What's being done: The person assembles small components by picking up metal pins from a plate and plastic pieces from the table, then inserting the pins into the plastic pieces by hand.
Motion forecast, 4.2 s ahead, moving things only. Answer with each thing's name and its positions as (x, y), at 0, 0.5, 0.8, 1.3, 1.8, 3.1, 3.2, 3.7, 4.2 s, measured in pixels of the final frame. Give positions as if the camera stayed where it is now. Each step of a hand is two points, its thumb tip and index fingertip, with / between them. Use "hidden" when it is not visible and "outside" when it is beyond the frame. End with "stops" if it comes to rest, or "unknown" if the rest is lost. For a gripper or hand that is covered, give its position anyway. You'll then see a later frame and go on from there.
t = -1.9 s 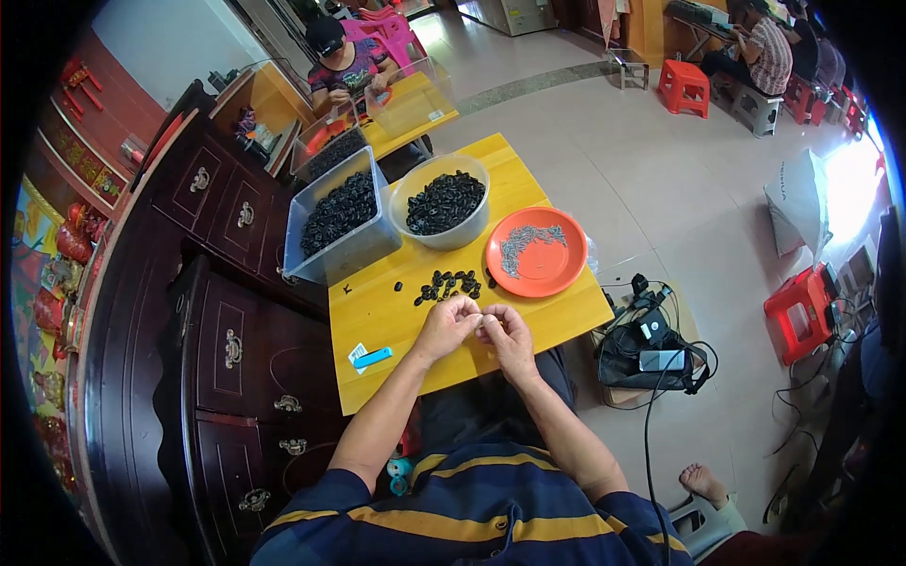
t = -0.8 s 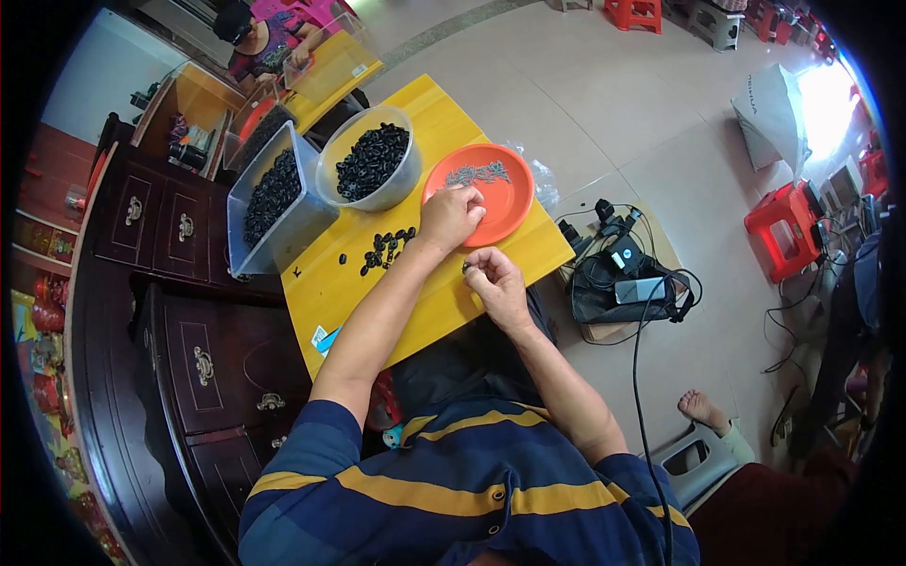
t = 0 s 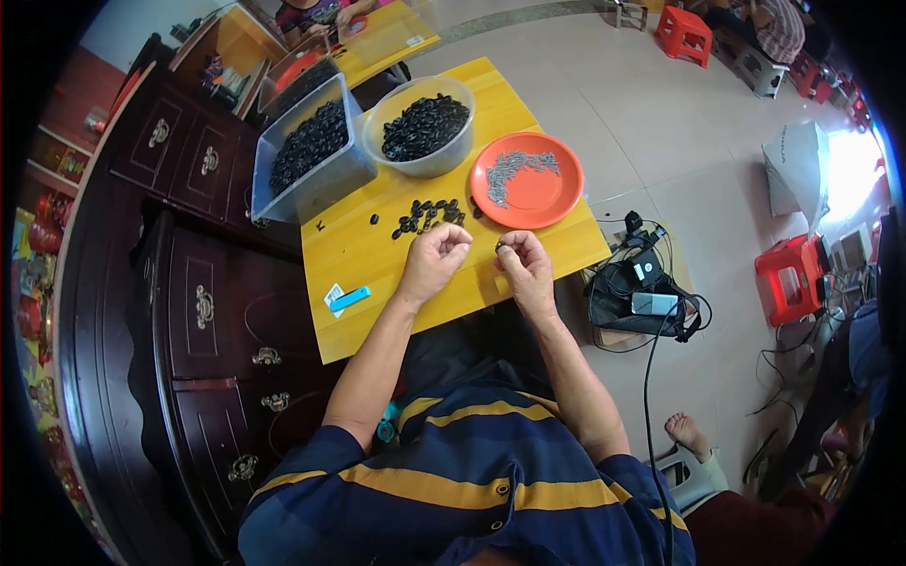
black oval plastic piece: (500, 246) (466, 260) (466, 262) (464, 263) (466, 264) (479, 254) (480, 252) (481, 243) (463, 254)
left hand: (468, 245)/(469, 242) (448, 263)/(447, 252) (453, 264)/(452, 252) (454, 263)/(452, 252) (453, 263)/(452, 253) (457, 241)/(455, 236) (457, 243)/(454, 238) (490, 299)/(493, 289) (475, 298)/(478, 289)
right hand: (502, 248)/(502, 242) (470, 261)/(469, 255) (470, 264)/(468, 258) (469, 266)/(468, 260) (470, 266)/(469, 261) (483, 252)/(484, 246) (483, 252)/(484, 246) (485, 244)/(486, 239) (466, 253)/(467, 248)

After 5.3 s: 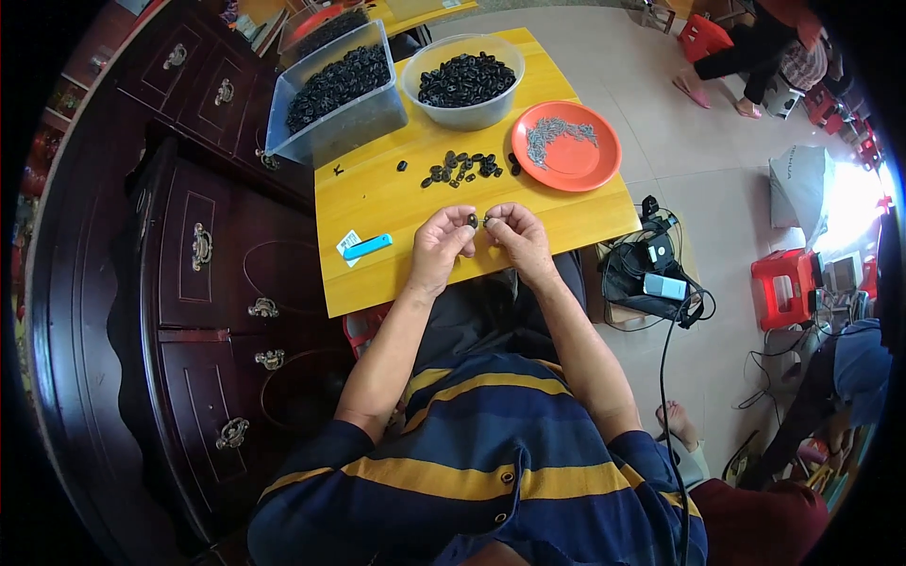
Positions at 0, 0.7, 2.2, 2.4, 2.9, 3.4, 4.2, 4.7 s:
left hand: (471, 228)/(472, 210) (464, 224)/(459, 214) (473, 229)/(472, 211) (472, 229)/(472, 210) (478, 230)/(480, 211) (490, 230)/(492, 195) (492, 224)/(494, 204) (492, 220)/(495, 203)

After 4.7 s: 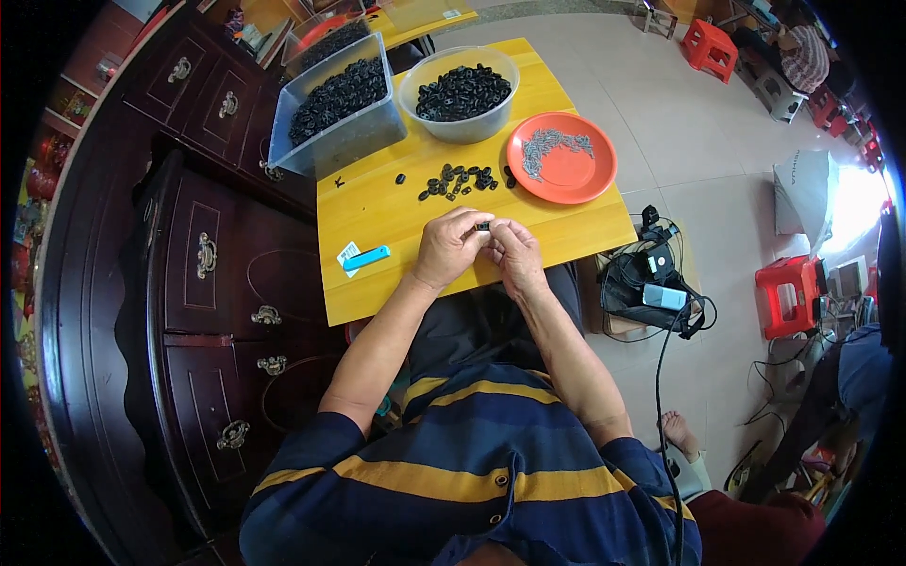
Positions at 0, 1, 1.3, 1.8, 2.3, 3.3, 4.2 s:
black oval plastic piece: (483, 226) (416, 200) (405, 186) (389, 164) stops
black oval plastic piece: (466, 190) (466, 190) (466, 190) (459, 196) (453, 201) hidden (509, 224)
left hand: (486, 233)/(489, 216) (425, 207)/(422, 196) (401, 180)/(398, 168) (446, 204)/(447, 195) (449, 204)/(446, 201) (501, 210)/(502, 206) (562, 161)/(566, 155)
right hand: (494, 223)/(488, 226) (503, 222)/(500, 228) (497, 227)/(495, 232) (497, 230)/(496, 233) (494, 228)/(493, 230) (512, 216)/(506, 220) (497, 233)/(498, 228)

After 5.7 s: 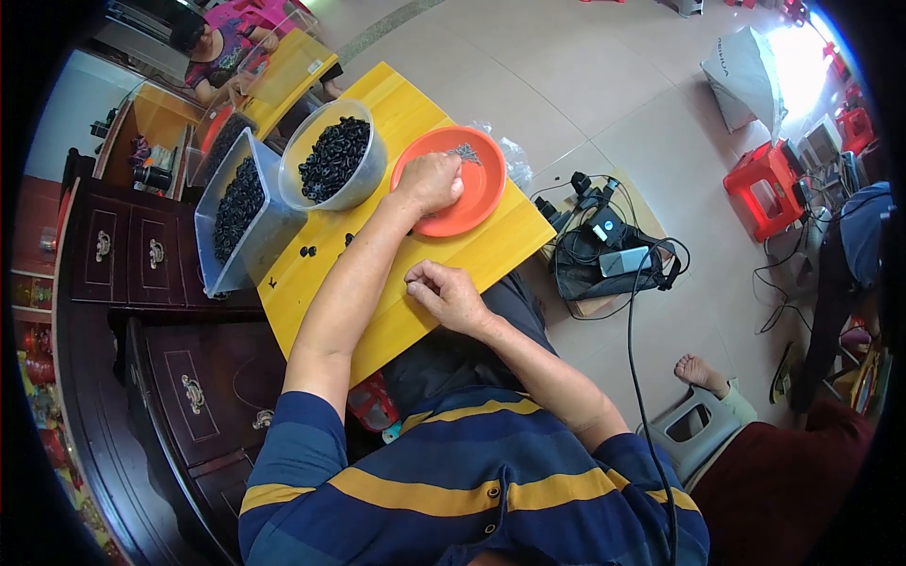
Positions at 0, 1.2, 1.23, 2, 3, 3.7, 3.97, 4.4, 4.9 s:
black oval plastic piece: (407, 229) (407, 229) (407, 229) (407, 229) (407, 229) (407, 230) (410, 249) (410, 246) (415, 272)
left hand: (451, 180)/(448, 178) (405, 272)/(401, 264) (406, 272)/(401, 264) (409, 270)/(405, 260) (408, 274)/(402, 260) (415, 249)/(406, 222) (414, 266)/(407, 243) (412, 250)/(408, 236) (416, 272)/(413, 271)

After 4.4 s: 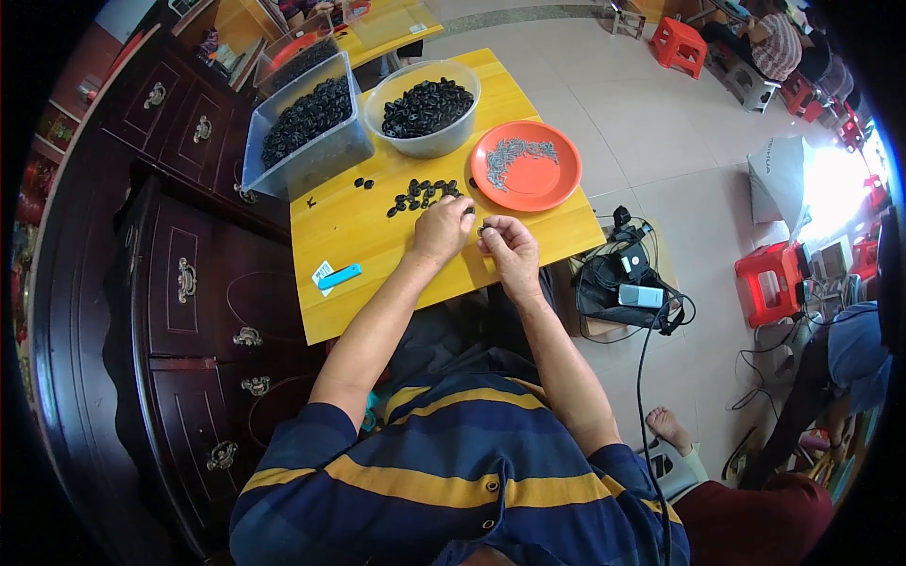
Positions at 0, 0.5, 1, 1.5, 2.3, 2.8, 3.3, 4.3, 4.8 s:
black oval plastic piece: (483, 229) (489, 226) (486, 226) (469, 238) (466, 241) (463, 241) (461, 241) (474, 231) (474, 229)
black oval plastic piece: (470, 211) (471, 233) (474, 237) (441, 238) (449, 241) (452, 242) (455, 241) hidden hidden
left hand: (469, 215)/(468, 202) (470, 235)/(467, 233) (474, 239)/(474, 234) (442, 243)/(446, 232) (455, 251)/(450, 235) (458, 252)/(453, 237) (460, 251)/(459, 234) (475, 237)/(474, 220) (475, 235)/(475, 222)
right hand: (486, 230)/(486, 222) (493, 224)/(492, 216) (491, 224)/(491, 217) (472, 238)/(471, 233) (470, 241)/(467, 237) (468, 243)/(465, 239) (466, 238)/(464, 241) (486, 224)/(480, 227) (485, 225)/(481, 227)

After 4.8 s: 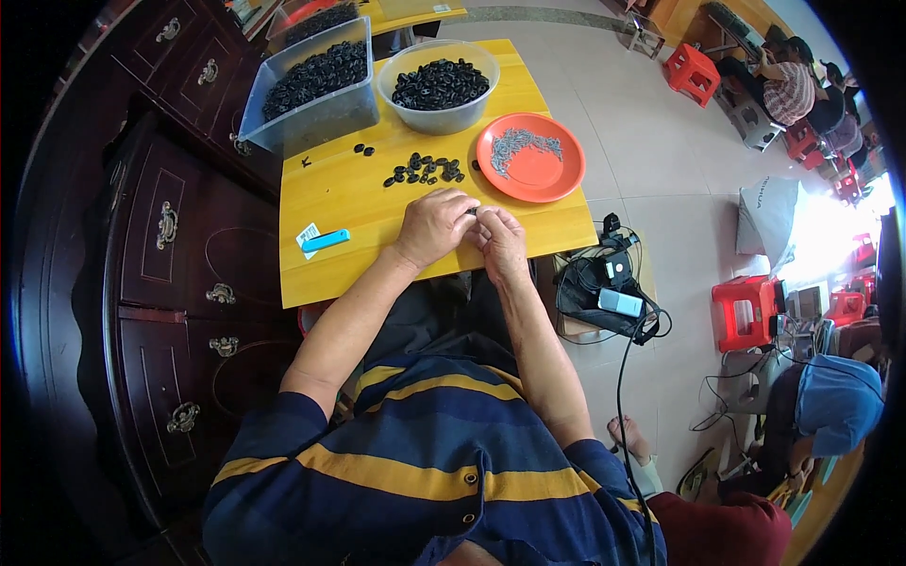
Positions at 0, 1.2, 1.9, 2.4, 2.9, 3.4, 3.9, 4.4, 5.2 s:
black oval plastic piece: (471, 211) hidden (368, 162) stops
left hand: (472, 218)/(474, 204) (391, 174)/(393, 166) (432, 189)/(428, 188) (474, 205)/(476, 203) (500, 167)/(500, 162) (511, 162)/(511, 159) (522, 164)/(520, 161) (499, 167)/(498, 164) (460, 232)/(467, 218)
right hand: (483, 210)/(478, 210) (464, 219)/(460, 226) (463, 218)/(456, 223) (483, 207)/(473, 210) (474, 215)/(474, 209) (465, 218)/(461, 208) (464, 219)/(461, 209) (479, 212)/(471, 210) (468, 228)/(463, 235)

